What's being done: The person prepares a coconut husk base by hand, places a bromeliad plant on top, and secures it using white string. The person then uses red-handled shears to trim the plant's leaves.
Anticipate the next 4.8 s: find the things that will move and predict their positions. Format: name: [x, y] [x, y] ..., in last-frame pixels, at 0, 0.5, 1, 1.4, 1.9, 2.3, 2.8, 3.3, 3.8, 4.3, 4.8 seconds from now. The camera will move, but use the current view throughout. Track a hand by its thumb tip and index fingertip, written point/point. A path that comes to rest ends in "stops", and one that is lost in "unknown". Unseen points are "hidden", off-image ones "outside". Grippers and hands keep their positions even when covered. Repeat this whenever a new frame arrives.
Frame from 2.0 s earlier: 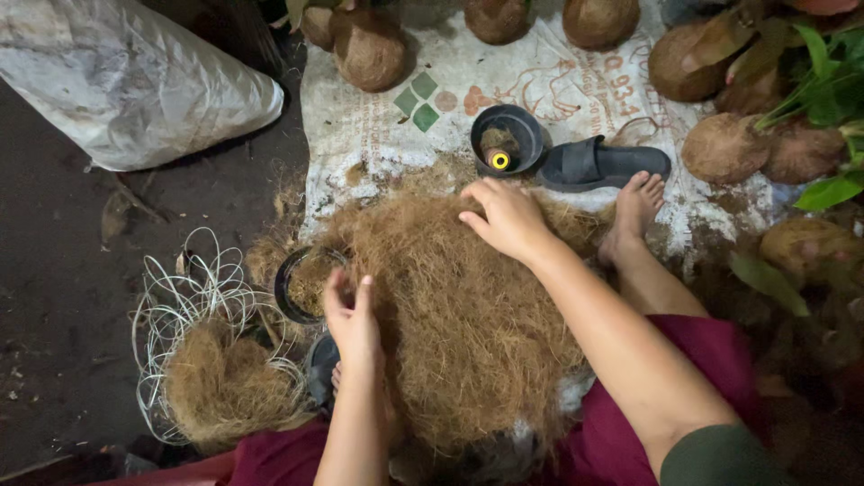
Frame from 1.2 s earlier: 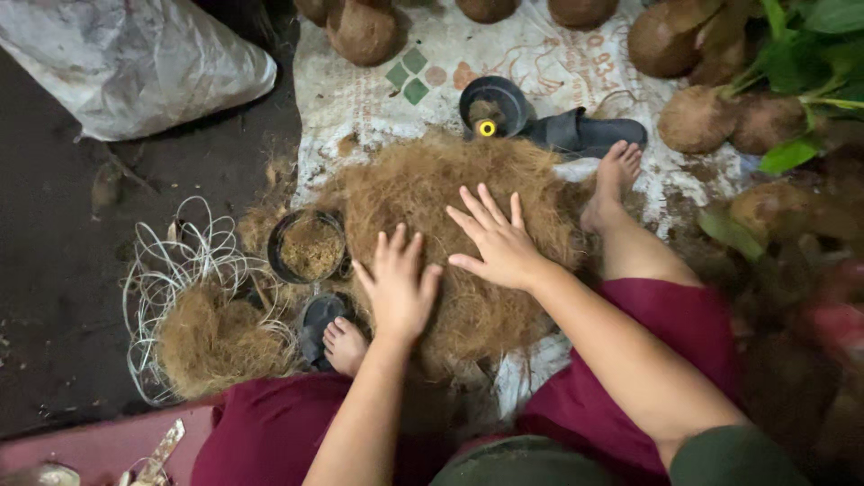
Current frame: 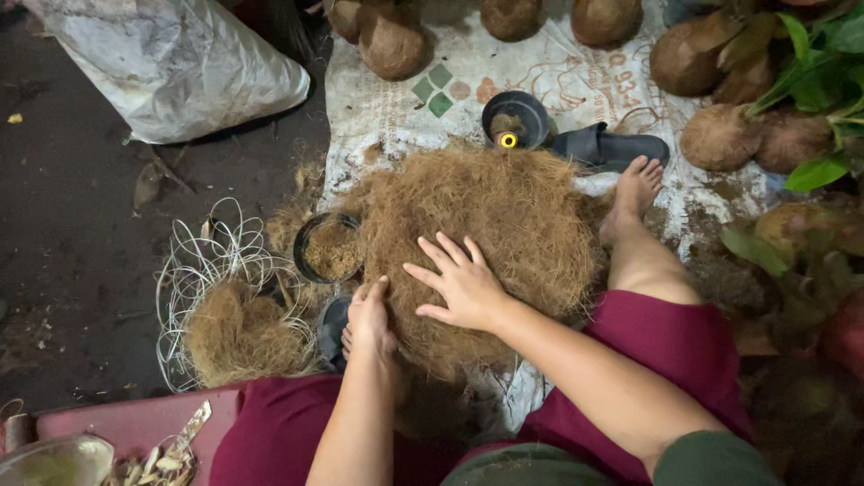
left hand: [381, 280]/[381, 280] [358, 272]/[366, 267] [333, 258]/[347, 260] [356, 221]/[362, 227] [361, 211]/[362, 219] [380, 194]/[385, 198] [364, 197]/[371, 203] [399, 217]/[381, 220] [418, 232]/[413, 226] [347, 217]/[351, 213] [337, 273]/[344, 278]
right hand: [419, 314]/[407, 264] [418, 320]/[402, 260] [417, 293]/[409, 255] [405, 271]/[400, 224] [404, 278]/[396, 227] [424, 244]/[426, 199] [428, 229]/[434, 192] [429, 223]/[427, 216] [433, 252]/[418, 213] [407, 279]/[405, 223] [522, 246]/[501, 209]

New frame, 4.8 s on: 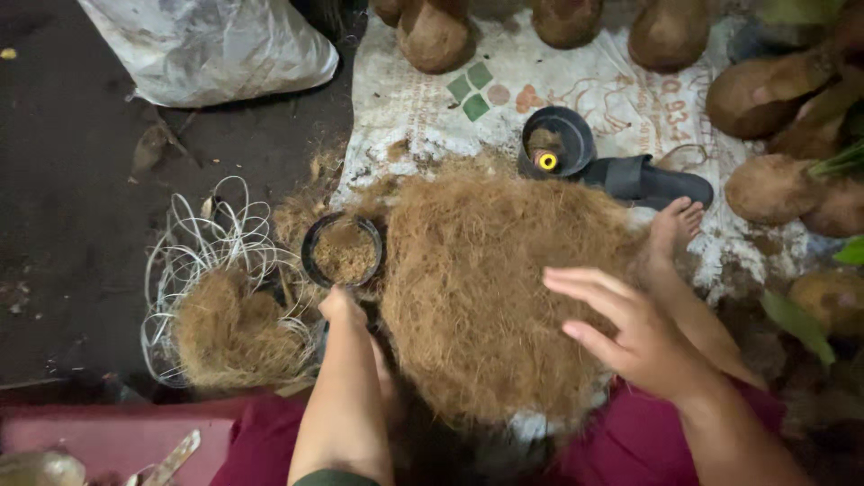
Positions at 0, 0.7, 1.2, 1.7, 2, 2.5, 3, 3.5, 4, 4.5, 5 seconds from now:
black plastic pot: [343, 250] [306, 197] [388, 243] [378, 283] [270, 216] [246, 203] [250, 194] [271, 194] [320, 216] [406, 259] [471, 282]
small tuft of coconut fiber: hidden [320, 155] [443, 227] [524, 248] [621, 196] [509, 213] hidden hidden hidden hidden hidden
clump of tan moss: [343, 252] [309, 197] [393, 271] [378, 320] [273, 243] [257, 225] [264, 210] [285, 210] [335, 234] [421, 271] [489, 289]
left hand: [333, 279]/[340, 284] [309, 231]/[299, 230] [310, 275]/[322, 246] [295, 320]/[292, 278] [208, 275]/[208, 245] [205, 269]/[201, 228] [208, 263]/[207, 230] [229, 265]/[226, 240] [267, 281]/[264, 239] [331, 300]/[321, 247] [390, 311]/[388, 257]
right hand: [565, 330]/[547, 283] [567, 294]/[560, 267] [526, 332]/[536, 283] [568, 261]/[552, 251] [654, 221]/[638, 211] [551, 228]/[546, 222] [562, 289]/[553, 268] [525, 267]/[525, 246] [489, 313]/[506, 250] [511, 297]/[523, 248] [592, 282]/[557, 228]

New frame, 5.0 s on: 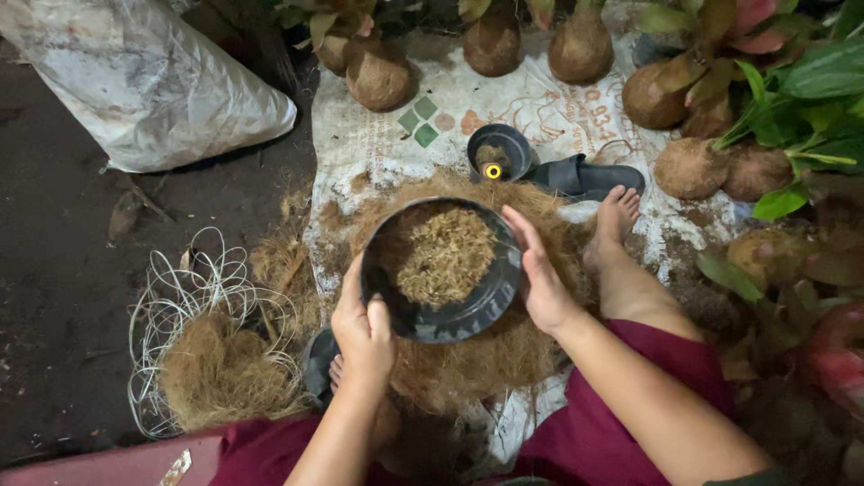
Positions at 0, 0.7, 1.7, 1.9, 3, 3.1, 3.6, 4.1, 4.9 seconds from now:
black plastic pot: [441, 269] [464, 281] [465, 290] [468, 292] [327, 232] [324, 233] [322, 233] [326, 235] [337, 235]
clump of tan moss: [444, 255] [457, 276] [442, 289] [444, 288] [451, 274] [445, 284] [450, 278] [460, 286] [462, 293]
left hand: [373, 299]/[366, 253] [410, 297]/[401, 259] [412, 300]/[405, 259] [413, 297]/[408, 259] [271, 275]/[263, 248] [269, 275]/[261, 246] [266, 277]/[261, 250] [270, 276]/[263, 248] [279, 277]/[275, 249]
right hand: [537, 248]/[508, 214] [449, 314]/[453, 242] [452, 317]/[441, 271] [456, 297]/[440, 266] [460, 303]/[465, 244] [451, 295]/[450, 242] [471, 343]/[447, 331] [488, 327]/[472, 315] [468, 254]/[462, 232]

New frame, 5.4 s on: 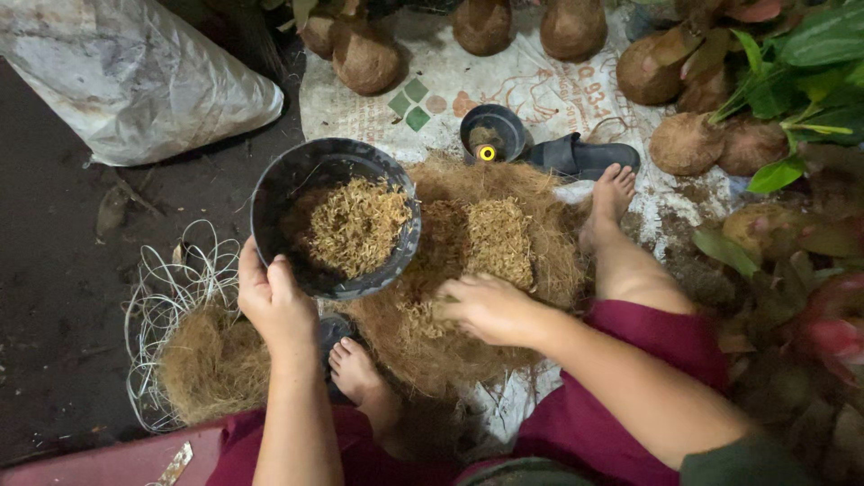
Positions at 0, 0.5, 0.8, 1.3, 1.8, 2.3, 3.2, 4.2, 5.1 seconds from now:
black plastic pot: [335, 219] [350, 221] [391, 231] [451, 268] [458, 279] [454, 276] [454, 272] [320, 212] [297, 265]
clump of tan moss: [470, 261] [467, 269] [525, 230] [525, 230] [525, 230] [525, 230] [525, 230] [468, 264] [446, 260]
left hand: [278, 258]/[272, 229] [293, 257]/[283, 227] [328, 266]/[318, 227] [400, 292]/[392, 243] [394, 286]/[391, 244] [393, 278]/[390, 244] [397, 278]/[392, 243] [263, 244]/[253, 230] [304, 292]/[288, 295]
right hand: [460, 328]/[434, 316] [519, 279]/[508, 272] [500, 248]/[495, 226] [412, 283]/[422, 224] [423, 301]/[435, 248] [444, 323]/[425, 249] [441, 325]/[413, 264] [487, 275]/[469, 227] [455, 251]/[447, 212]

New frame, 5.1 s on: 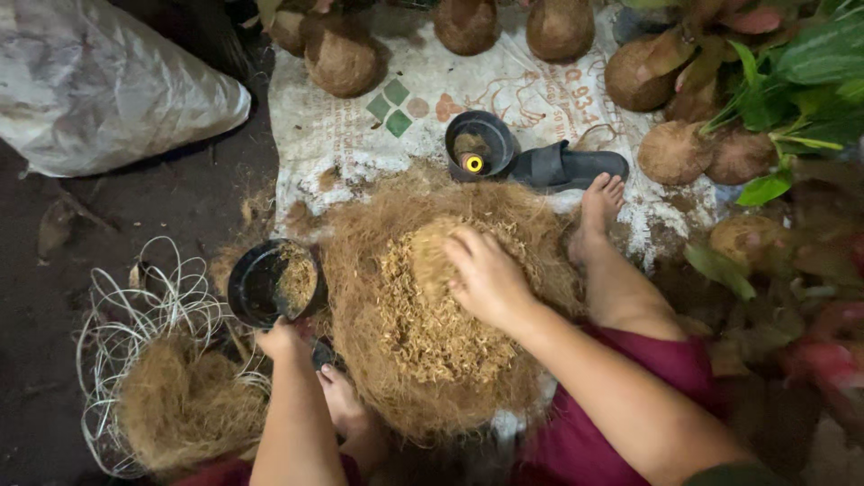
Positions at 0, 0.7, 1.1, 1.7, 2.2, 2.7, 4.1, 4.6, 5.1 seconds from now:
black plastic pot: [275, 283] [288, 298] [284, 288] [286, 306] stops
left hand: [284, 312]/[266, 316] [300, 322]/[307, 320] [265, 288]/[256, 286] [350, 266]/[339, 239] [438, 375]/[412, 321] [433, 341]/[405, 303] [440, 357]/[429, 324] [468, 392]/[474, 368] [493, 408]/[502, 357]
right hand: [450, 283]/[441, 240] [492, 349]/[482, 348] [472, 277]/[467, 238] [490, 337]/[484, 282] [472, 344]/[448, 308] [449, 289]/[425, 271] [501, 351]/[485, 345] [511, 340]/[496, 338] [519, 338]/[502, 312]

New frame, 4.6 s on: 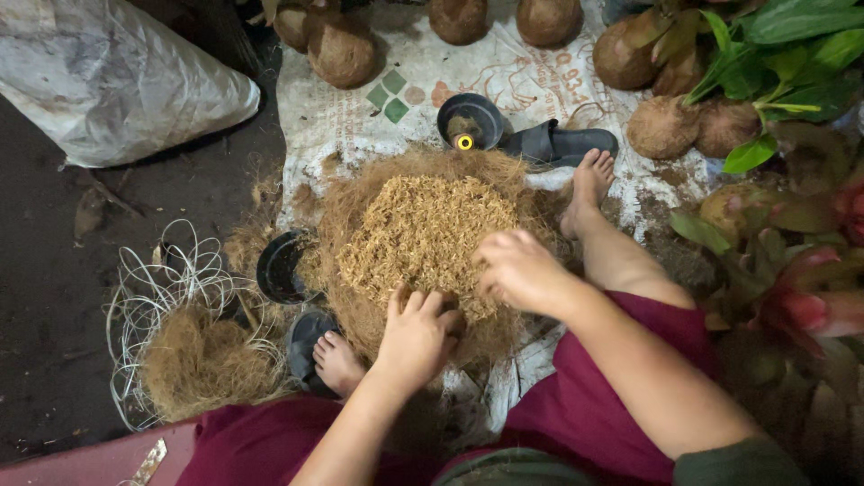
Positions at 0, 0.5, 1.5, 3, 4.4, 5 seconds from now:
clump of tan moss: [427, 243] [429, 246] [425, 261] [437, 245] stops
red-leaved bromeliad with moss ball: [805, 304] [805, 304] [805, 304] [805, 304] [735, 335] [818, 316]
left hand: [453, 339]/[459, 317] [476, 354]/[484, 307] [437, 318]/[424, 303] [440, 299]/[423, 254] [452, 282]/[442, 244] [428, 282]/[405, 248]
right hand: [493, 291]/[478, 289] [499, 289]/[483, 265] [445, 232]/[433, 225] [477, 280]/[461, 257] [683, 300]/[689, 300] [766, 302]/[819, 281]

